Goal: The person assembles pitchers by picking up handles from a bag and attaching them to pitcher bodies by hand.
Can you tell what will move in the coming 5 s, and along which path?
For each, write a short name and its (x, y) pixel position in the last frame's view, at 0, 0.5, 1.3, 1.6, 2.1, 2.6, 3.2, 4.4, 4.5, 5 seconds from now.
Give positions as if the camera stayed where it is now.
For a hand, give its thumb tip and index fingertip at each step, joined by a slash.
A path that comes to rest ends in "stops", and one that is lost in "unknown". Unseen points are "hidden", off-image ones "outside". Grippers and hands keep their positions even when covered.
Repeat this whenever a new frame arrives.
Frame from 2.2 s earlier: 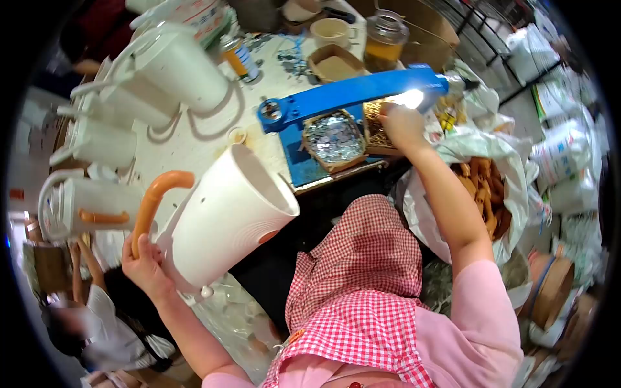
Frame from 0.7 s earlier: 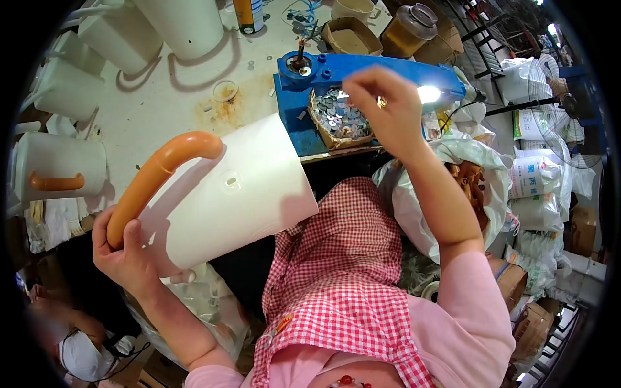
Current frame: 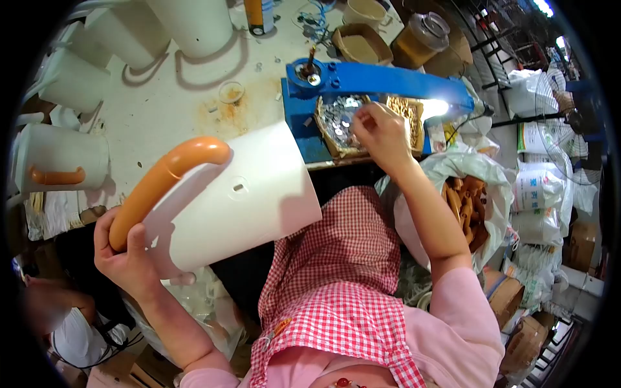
white pitcher body: (236, 198) (237, 195) (268, 87) (276, 82) (273, 91) (252, 102) (253, 102) (237, 205) (305, 199) (329, 210)
orange pitcher handle: (160, 177) (169, 182) (198, 25) (209, 30) (230, 24) (220, 29) (224, 36) (139, 232) (228, 251) (279, 245)
small metal washer: (353, 118) (311, 41) hidden hidden hidden hidden hidden hidden hidden hidden
left hand: (136, 221)/(120, 212) (141, 221)/(122, 213) (162, 47)/(135, 47) (189, 41)/(161, 42) (256, 23)/(219, 26) (323, 26)/(289, 32) (324, 46)/(287, 34) (268, 218)/(250, 193) (351, 252)/(334, 229) (362, 258)/(353, 238)
right hand: (356, 120)/(359, 118) (325, 51)/(323, 43) (357, 81)/(341, 63) (360, 82)/(345, 68) (354, 81)/(340, 73) (356, 76)/(336, 72) (356, 74)/(337, 73) (433, 298)/(433, 298) (411, 295)/(412, 297) (373, 326)/(376, 312)

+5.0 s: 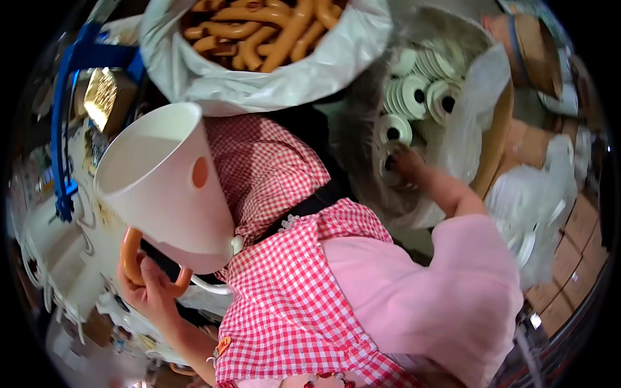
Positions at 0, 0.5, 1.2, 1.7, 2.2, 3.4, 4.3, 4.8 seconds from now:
white pitcher body: (170, 189) (160, 206) (131, 252) (131, 294) (112, 336) (123, 334) stops
orange pitcher handle: (141, 275) (141, 256) (150, 291) (143, 316) (122, 331) (99, 322) stops
white round pitcher base: (393, 165) (263, 88) (104, 175) (87, 219) (130, 313) (136, 305) stops
white pitcher body: (45, 229) (45, 229) (45, 229) (45, 229) (45, 229) (198, 233) (196, 221) (188, 229)
small brass rivet: hidden hidden hidden hidden hidden hidden (107, 100) (61, 173)
left hand: (141, 253)/(133, 242) (155, 271)/(141, 253) (178, 291)/(157, 279) (166, 306)/(144, 301) (125, 331)/(124, 329) (165, 323)/(154, 326) (146, 297)/(142, 288) (144, 298)/(141, 289)
right hand: (402, 184)/(393, 165) (299, 80)/(288, 52) (119, 210)/(97, 181) (78, 92)/(85, 80) (133, 162)/(142, 164) (165, 188)/(174, 183) (75, 147)/(76, 144) (45, 225)/(46, 223)

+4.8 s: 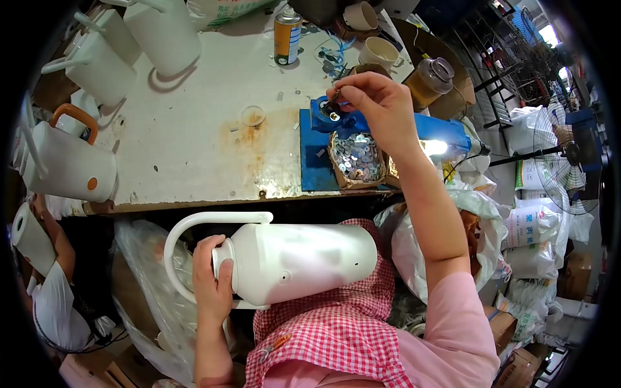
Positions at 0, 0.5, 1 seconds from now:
right hand: (343, 89)/(336, 85) (341, 92)/(335, 91) (354, 161)/(354, 155)

